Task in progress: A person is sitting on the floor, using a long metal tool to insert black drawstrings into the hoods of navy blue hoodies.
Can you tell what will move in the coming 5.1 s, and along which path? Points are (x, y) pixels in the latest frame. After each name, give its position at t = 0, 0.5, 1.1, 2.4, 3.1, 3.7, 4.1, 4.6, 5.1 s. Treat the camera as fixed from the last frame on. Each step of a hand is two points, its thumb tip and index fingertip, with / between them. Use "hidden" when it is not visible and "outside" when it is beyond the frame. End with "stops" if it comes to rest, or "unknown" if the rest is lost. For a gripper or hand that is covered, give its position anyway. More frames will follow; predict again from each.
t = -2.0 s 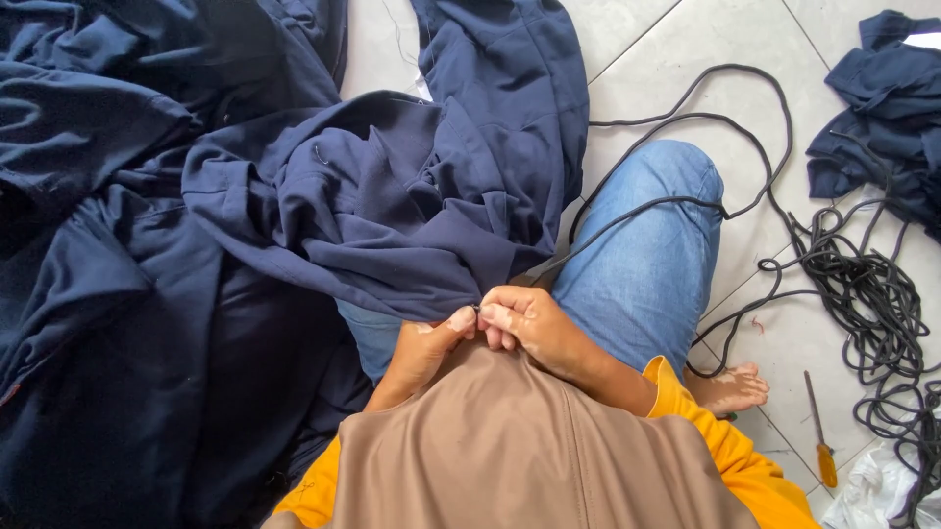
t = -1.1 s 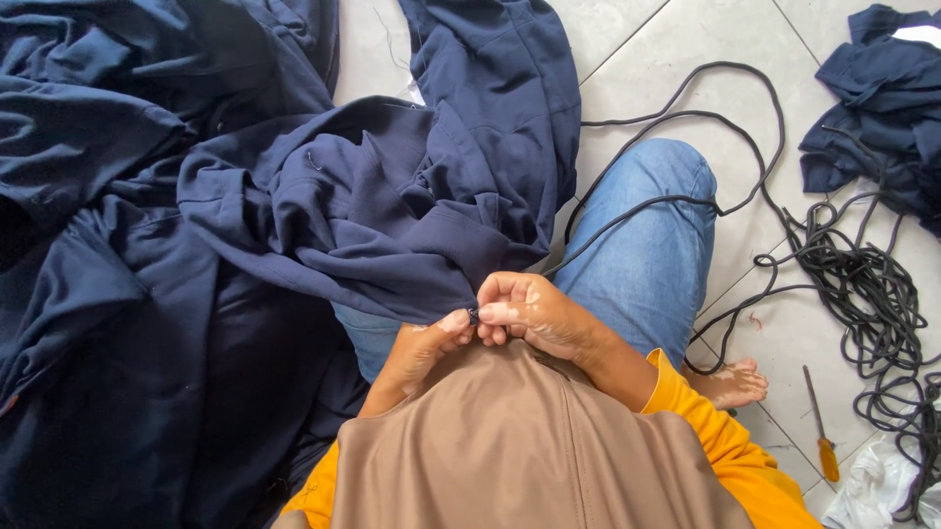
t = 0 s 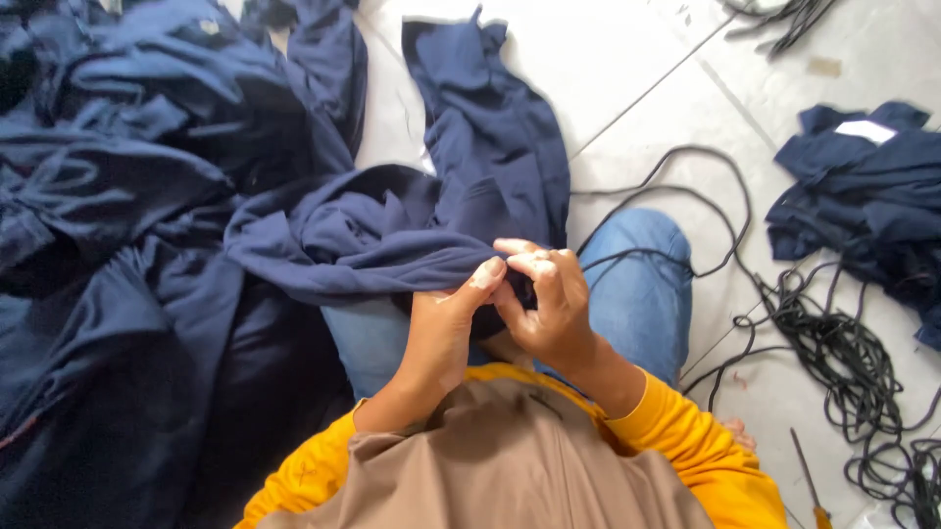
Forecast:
navy blue hoodie: (434, 213) (465, 224) (467, 222) (459, 219) (457, 217) (455, 213) (514, 222) (465, 253) (467, 214)
black drawstring: (688, 267) (733, 267) (706, 261) (692, 255) (691, 260) (688, 260) (690, 134) (688, 251) (694, 251)
left hand: (505, 262)/(504, 261) (514, 361)/(535, 355) (489, 329)/(499, 315) (477, 342)/(477, 336) (490, 327)/(486, 312) (497, 307)/(499, 296) (425, 286)/(386, 276) (382, 299)/(370, 247) (503, 271)/(505, 255)
right hand: (494, 274)/(510, 263) (580, 350)/(572, 341) (520, 327)/(513, 325) (513, 335)/(507, 333) (514, 316)/(511, 316) (519, 298)/(515, 293) (859, 201)/(853, 180) (533, 250)/(521, 250) (539, 263)/(541, 260)

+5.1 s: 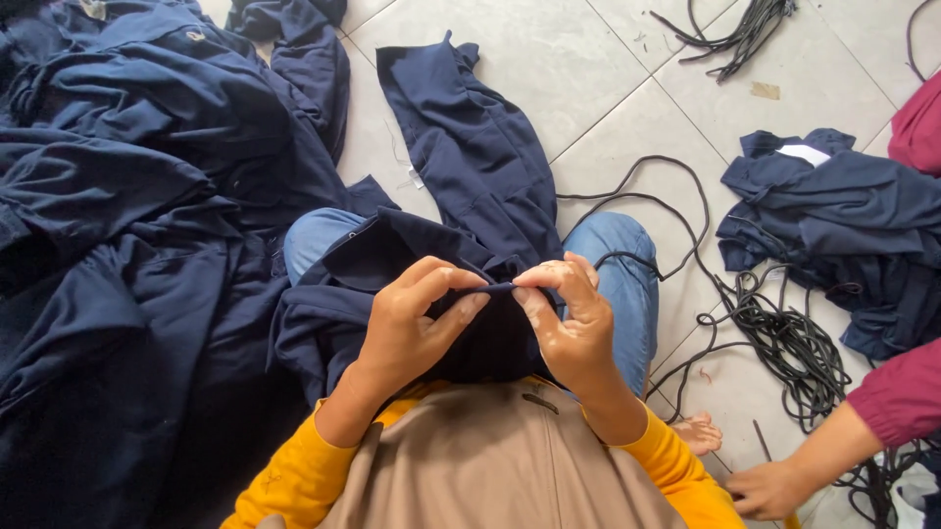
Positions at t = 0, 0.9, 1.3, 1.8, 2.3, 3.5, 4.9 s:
black drawstring: (657, 273) (654, 276) (653, 270) (652, 278) (617, 196) (586, 194) (599, 197)
left hand: (483, 296)/(485, 281) (459, 320)/(461, 315) (450, 345)/(453, 339) (453, 318)/(453, 312) (404, 312)/(408, 313) (473, 312)/(474, 281) (464, 305)/(465, 302)
right hand: (517, 288)/(519, 285) (481, 327)/(473, 312) (475, 348)/(457, 315) (488, 300)/(516, 266) (794, 112)/(853, 56) (486, 282)/(480, 281) (483, 302)/(470, 293)

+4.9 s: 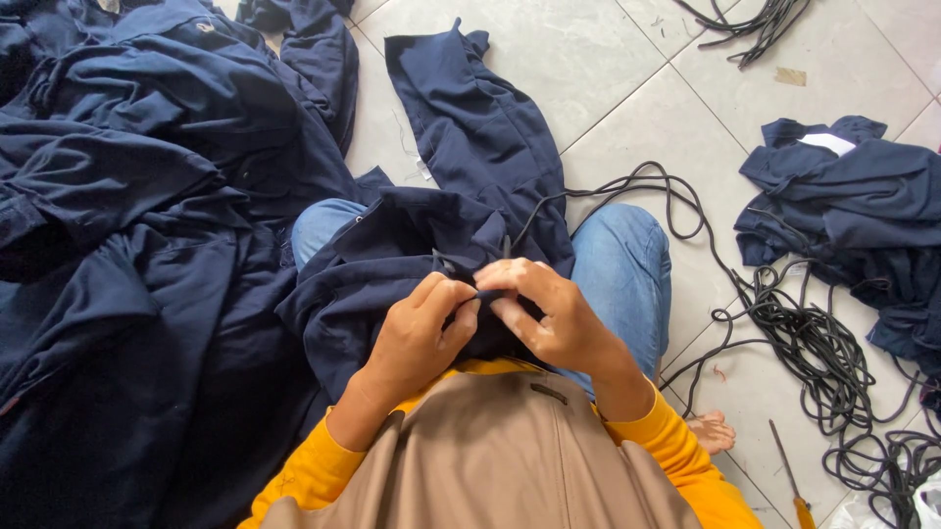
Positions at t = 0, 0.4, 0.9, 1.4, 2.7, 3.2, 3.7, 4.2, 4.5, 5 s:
navy blue hoodie: (444, 228) (449, 231) (448, 228) (446, 229) (448, 229) (446, 233) (444, 234) (450, 238) (488, 243) (454, 237)
left hand: (472, 299)/(473, 296) (480, 295)/(479, 288) (472, 299)/(475, 279) (469, 303)/(467, 301) (458, 314)/(460, 309) (452, 299)/(458, 298) (457, 315)/(461, 300) (411, 246)/(411, 246) (487, 149)/(500, 147) (486, 306)/(481, 299)
right hand: (490, 296)/(476, 287) (505, 281)/(495, 278) (496, 276)/(492, 274) (482, 292)/(474, 283) (491, 308)/(489, 302) (470, 313)/(469, 298) (481, 302)/(482, 302) (474, 309)/(466, 291) (589, 305)/(602, 295) (520, 301)/(515, 295)

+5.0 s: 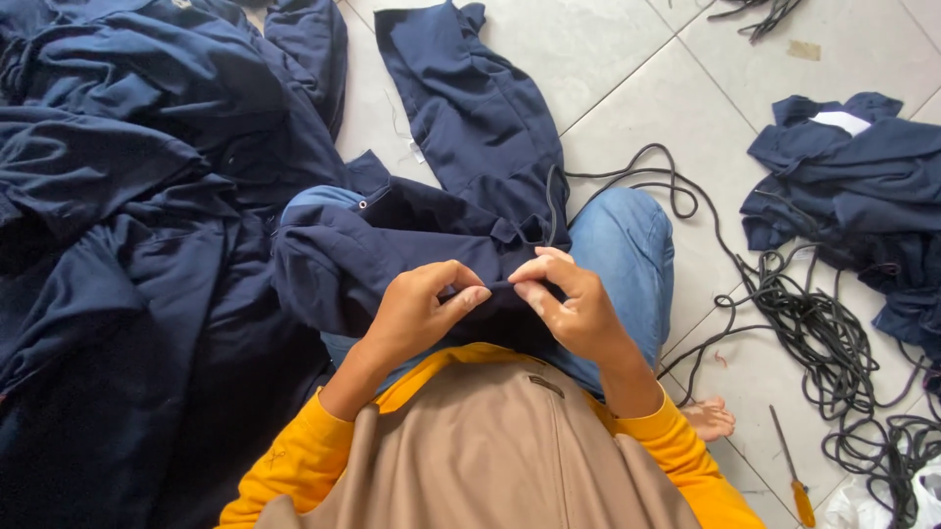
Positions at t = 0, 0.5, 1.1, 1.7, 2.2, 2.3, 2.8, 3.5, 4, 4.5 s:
navy blue hoodie: (448, 220) (447, 219) (445, 220) (442, 220) (450, 225) (453, 223) (458, 215) (471, 243) (466, 211) (460, 219)
left hand: (482, 292)/(477, 285) (476, 273)/(479, 272) (465, 294)/(467, 280) (455, 291)/(459, 285) (414, 258)/(420, 258) (408, 257)/(413, 255) (498, 296)/(491, 293) (385, 283)/(377, 258) (525, 311)/(535, 257) (524, 296)/(527, 284)
right hand: (517, 287)/(512, 281) (487, 291)/(491, 278) (496, 286)/(502, 288) (480, 303)/(484, 303) (555, 249)/(552, 269) (581, 231)/(584, 243) (524, 308)/(518, 296) (625, 262)/(617, 259) (591, 292)/(589, 279) (560, 284)/(559, 276)

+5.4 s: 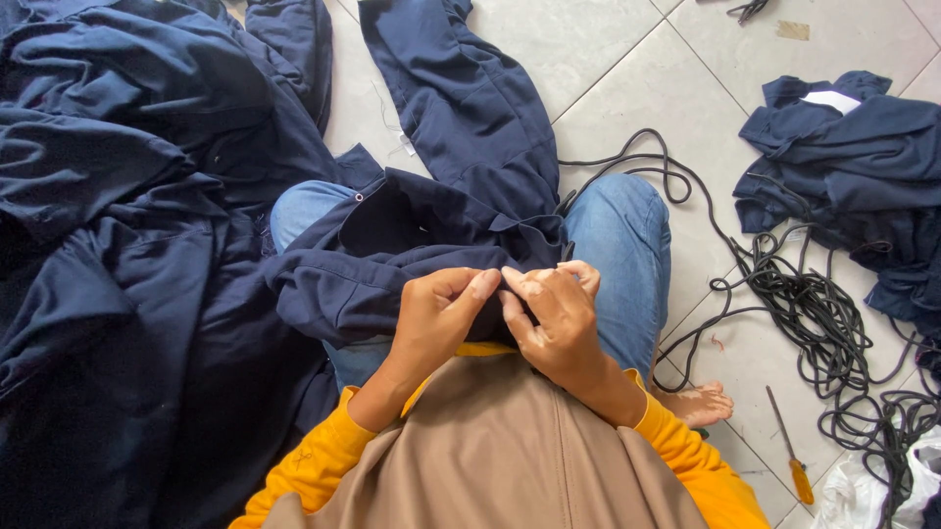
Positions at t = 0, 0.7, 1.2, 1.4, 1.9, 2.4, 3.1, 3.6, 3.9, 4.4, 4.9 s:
navy blue hoodie: (444, 217) (441, 218) (438, 216) (435, 219) (433, 218) (415, 227) (340, 240) (352, 241) (355, 239) (363, 239) (388, 240)
black drawstring: (612, 160) (608, 159) (606, 158) (602, 163) (602, 161) (585, 174) (519, 204) (509, 201) (513, 200) (521, 198) (548, 187)
left hand: (491, 276)/(496, 276) (489, 291)/(489, 281) (469, 295)/(470, 284) (446, 285)/(450, 277) (437, 296)/(438, 279) (324, 277)/(323, 277) (330, 339)/(326, 353) (359, 344)/(361, 339) (352, 339)/(368, 333) (335, 323)/(340, 328) (356, 282)/(357, 282)
right hand: (506, 287)/(504, 276) (502, 289)/(499, 286) (490, 286)/(494, 283) (457, 292)/(458, 284) (456, 283)/(453, 274) (428, 316)/(422, 308) (413, 320)/(392, 277) (372, 336)/(366, 333) (369, 335)/(361, 326) (380, 327)/(366, 314) (497, 250)/(484, 231)

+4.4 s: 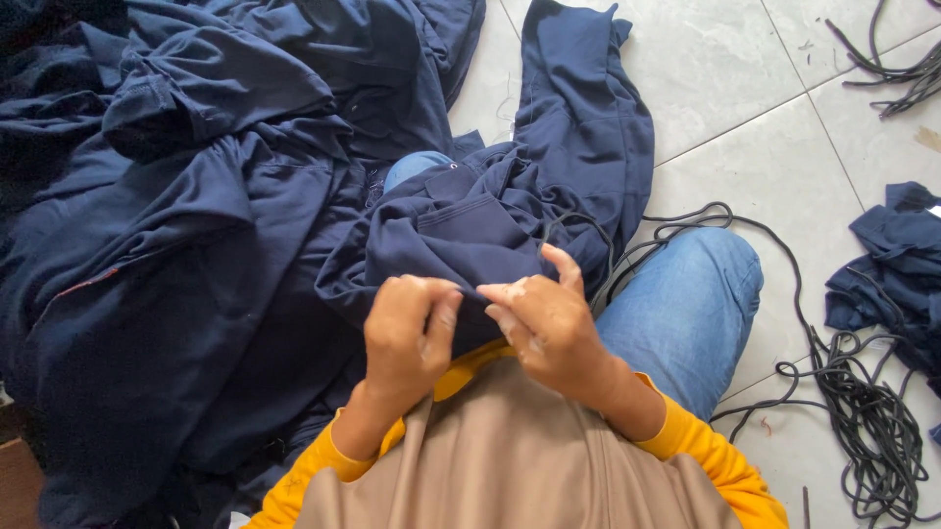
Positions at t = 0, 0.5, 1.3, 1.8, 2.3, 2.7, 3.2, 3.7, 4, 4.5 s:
navy blue hoodie: (503, 217) (526, 226) (526, 211) (525, 211) (526, 212) (526, 211) (526, 212) stops
black drawstring: (676, 222) (709, 220) (694, 221) stops
left hand: (455, 288)/(456, 294) (493, 255)/(492, 256) (533, 267)/(531, 266) (532, 284)/(536, 267) (529, 269)/(540, 259) (534, 279)/(539, 261) (537, 286)/(548, 266) (542, 266)/(547, 251) (550, 283)/(556, 261) (539, 265)/(540, 266)
right hand: (490, 304)/(484, 288) (620, 265)/(613, 244) (545, 278)/(545, 272) (566, 266)/(567, 272) (547, 272)/(552, 270) (572, 268)/(573, 269) (561, 270)/(567, 268) (553, 277)/(562, 267) (584, 266)/(590, 265) (572, 274)/(573, 274)

